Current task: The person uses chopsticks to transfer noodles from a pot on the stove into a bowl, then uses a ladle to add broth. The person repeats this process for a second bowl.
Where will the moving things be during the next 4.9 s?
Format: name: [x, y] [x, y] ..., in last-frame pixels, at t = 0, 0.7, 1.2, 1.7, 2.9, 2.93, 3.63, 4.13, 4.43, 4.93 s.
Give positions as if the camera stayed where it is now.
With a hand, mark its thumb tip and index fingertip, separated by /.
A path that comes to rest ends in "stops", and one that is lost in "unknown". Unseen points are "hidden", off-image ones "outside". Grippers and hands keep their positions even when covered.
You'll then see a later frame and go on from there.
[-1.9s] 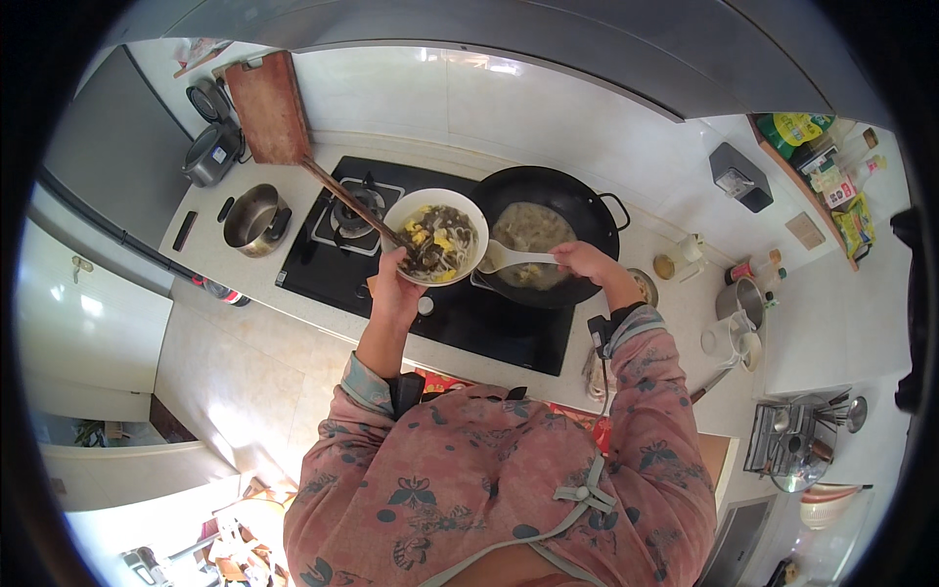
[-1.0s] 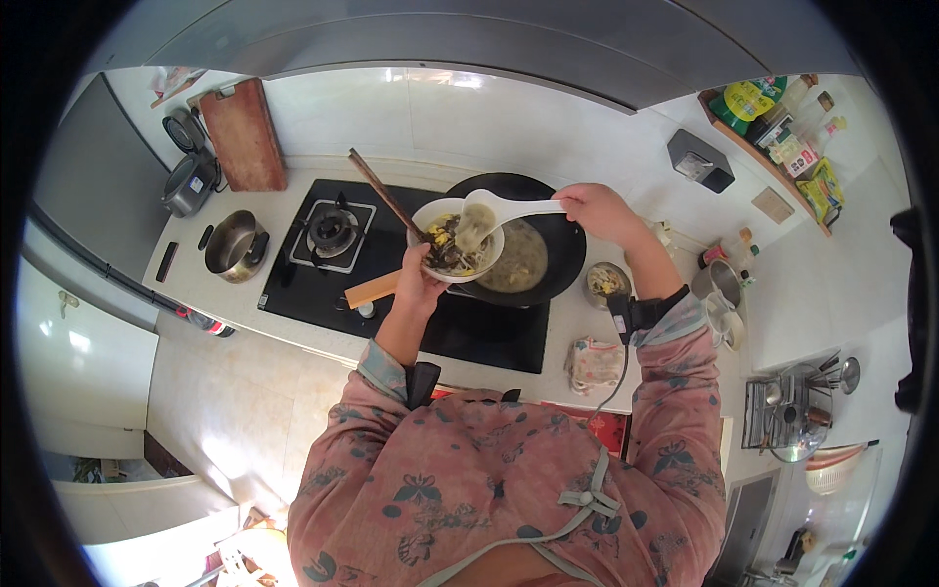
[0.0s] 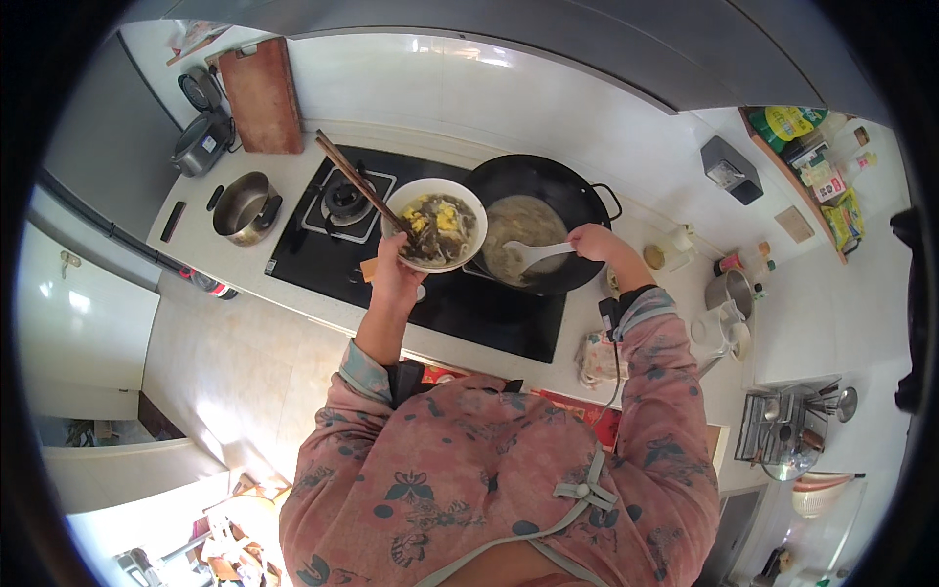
white ceramic bowl: [434, 226] [418, 221] [457, 216] [489, 221] [402, 229] [402, 229] [427, 226] [492, 210] [490, 212] [444, 211]
white plastic ladle: [533, 254] [505, 218] [552, 182] [530, 185] [502, 224] [501, 223] [524, 202] [545, 174] [530, 172] [575, 212]
pair of wooden chopsticks: [361, 182] [343, 182] [390, 160] [436, 160] [331, 192] [331, 192] [368, 181] [451, 152] [449, 150] [391, 157]
left hand: [399, 235]/[410, 226] [386, 231]/[396, 222] [424, 219]/[433, 213] [456, 218]/[467, 214] [368, 244]/[377, 229] [368, 244]/[376, 228] [394, 234]/[405, 227] [458, 210]/[466, 206] [455, 211]/[467, 205] [410, 221]/[424, 208]
right hand: [574, 245]/[567, 244] [554, 224]/[545, 223] [613, 189]/[601, 189] [591, 185]/[582, 181] [541, 236]/[539, 237] [537, 236]/[535, 237] [572, 219]/[564, 219] [605, 190]/[600, 184] [602, 201]/[592, 188] [605, 222]/[605, 223]

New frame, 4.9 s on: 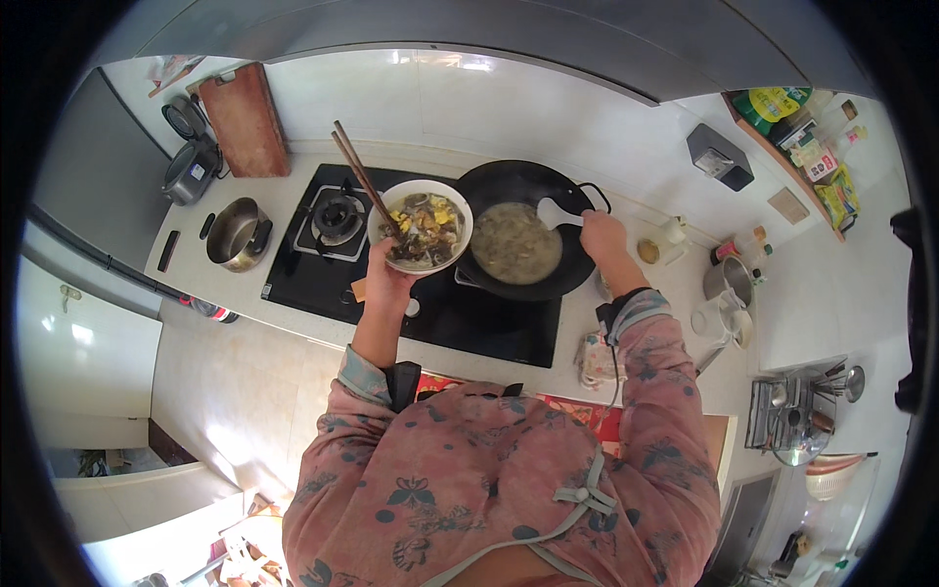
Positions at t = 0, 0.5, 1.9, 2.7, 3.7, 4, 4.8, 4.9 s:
white ceramic bowl: [421, 227] [406, 235] [451, 232] [423, 244] [420, 240] [434, 239] stops
white plastic ladle: [558, 216] [487, 234] [484, 186] [524, 255] [518, 221] [509, 202] [561, 217] [563, 238]
pair of wooden chopsticks: [365, 179] [349, 191] [414, 176] [380, 187] [378, 186] [396, 183] [405, 180] [396, 181]
left hand: [388, 241]/[403, 226] [370, 252]/[381, 237] [416, 236]/[428, 230] [387, 254]/[397, 244] [387, 250]/[396, 244] [402, 247]/[409, 239] [407, 249]/[419, 239] [399, 252]/[411, 241]
right hand: [589, 224]/[590, 224] [528, 238]/[523, 241] [564, 200]/[547, 189] [566, 239]/[558, 238] [575, 215]/[567, 217] [580, 192]/[569, 193] [601, 222]/[597, 218] [597, 235]/[593, 232]

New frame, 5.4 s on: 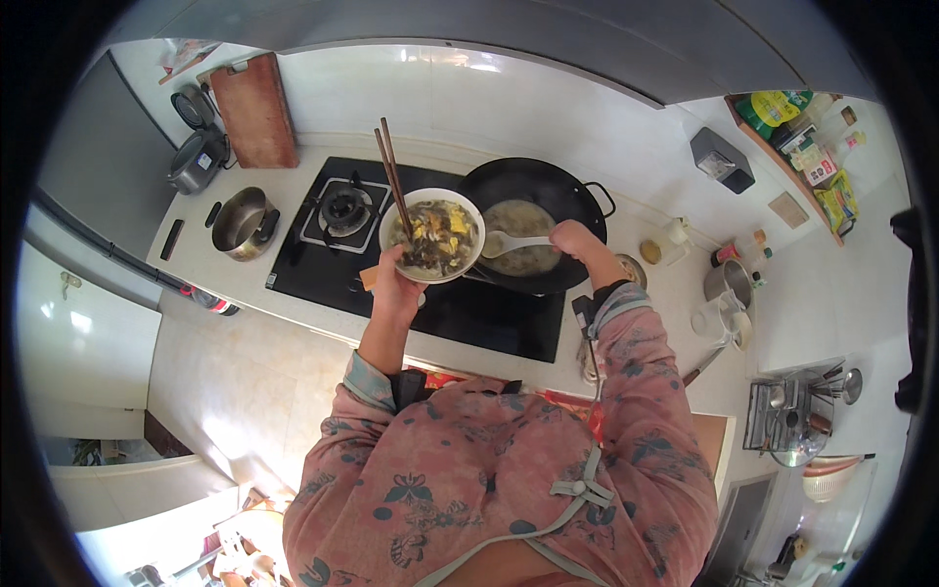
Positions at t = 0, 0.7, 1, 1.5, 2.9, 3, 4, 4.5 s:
white ceramic bowl: [433, 236] [431, 232] [454, 229] [568, 264] [675, 330] stops
white plastic ladle: [511, 244] [512, 180] [515, 192] [623, 248] [702, 348] [697, 333] [509, 238] [501, 243]
pair of wooden chopsticks: [395, 176] [393, 174] [424, 167] [554, 196] [691, 283] stops
left hand: [398, 246]/[408, 236] [397, 241]/[407, 231] [421, 234]/[435, 226] [530, 261]/[539, 254] [642, 324]/[624, 308] [642, 322]/[622, 305] [440, 314]/[452, 331] [470, 322]/[474, 335]
right hand: [552, 242]/[552, 245] [567, 190]/[560, 188] [582, 185]/[573, 183] [691, 273]/[681, 253] [724, 382]/[721, 377] [721, 369]/[719, 364] [548, 238]/[542, 237] [549, 247]/[540, 247]

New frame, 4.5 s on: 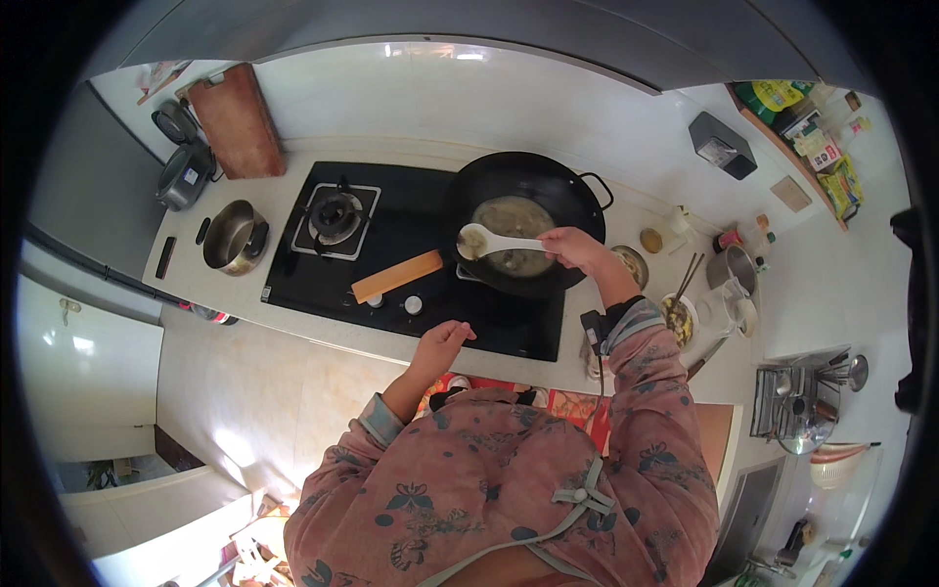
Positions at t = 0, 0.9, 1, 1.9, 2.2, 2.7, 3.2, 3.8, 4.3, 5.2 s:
white plastic ladle: [494, 242] [640, 248] [645, 262] [618, 218] [569, 230] [523, 251] [522, 218] [512, 223] [489, 242] [539, 202]
stainless steel bowl: [629, 266] [629, 266] [629, 266] [611, 275] [608, 291] [598, 320] [551, 340] [485, 330] [441, 312] [499, 240]
left hand: [466, 325]/[471, 338] [571, 324]/[571, 338] [582, 318]/[579, 325] [600, 285]/[586, 272] [600, 301]/[579, 282] [580, 320]/[568, 303] [525, 352]/[527, 322] [452, 348]/[453, 319] [410, 331]/[408, 307] [468, 250]/[471, 235]
right hand: [544, 244]/[535, 243] [680, 268]/[673, 268] [675, 277]/[670, 277] [661, 236]/[656, 230] [599, 223]/[597, 225] [562, 232]/[554, 235] [564, 209]/[559, 208] [548, 223]/[545, 220] [537, 241]/[530, 242] [599, 190]/[587, 179]

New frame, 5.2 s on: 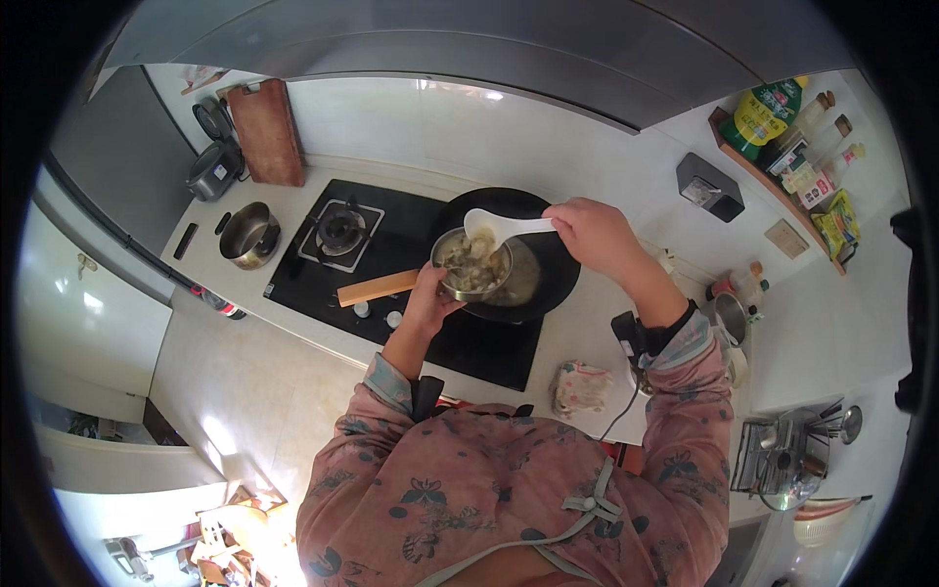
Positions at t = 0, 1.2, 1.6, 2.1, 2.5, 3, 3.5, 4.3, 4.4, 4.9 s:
white plastic ladle: [500, 227] [482, 274] [487, 257] [543, 262] [492, 261] [470, 258] [505, 213] [497, 220] [524, 230] [496, 296]
stainless steel bowl: [471, 264] [401, 278] [399, 276] [410, 277] [408, 284] [394, 283] [427, 273] [448, 265] [440, 268] [427, 283]
left hand: [443, 270]/[450, 258] [373, 290]/[386, 284] [373, 289]/[379, 280] [382, 289]/[388, 279] [378, 296]/[383, 283] [366, 294]/[376, 285] [399, 283]/[405, 270] [416, 274]/[426, 259] [409, 277]/[418, 262] [395, 287]/[409, 278]
right hand: [557, 219]/[548, 209] [522, 276]/[517, 276] [537, 262]/[531, 264] [570, 254]/[571, 257] [524, 258]/[522, 259] [517, 263]/[512, 264] [568, 223]/[559, 222] [571, 256]/[558, 240] [575, 264]/[567, 249] [540, 324]/[532, 309]

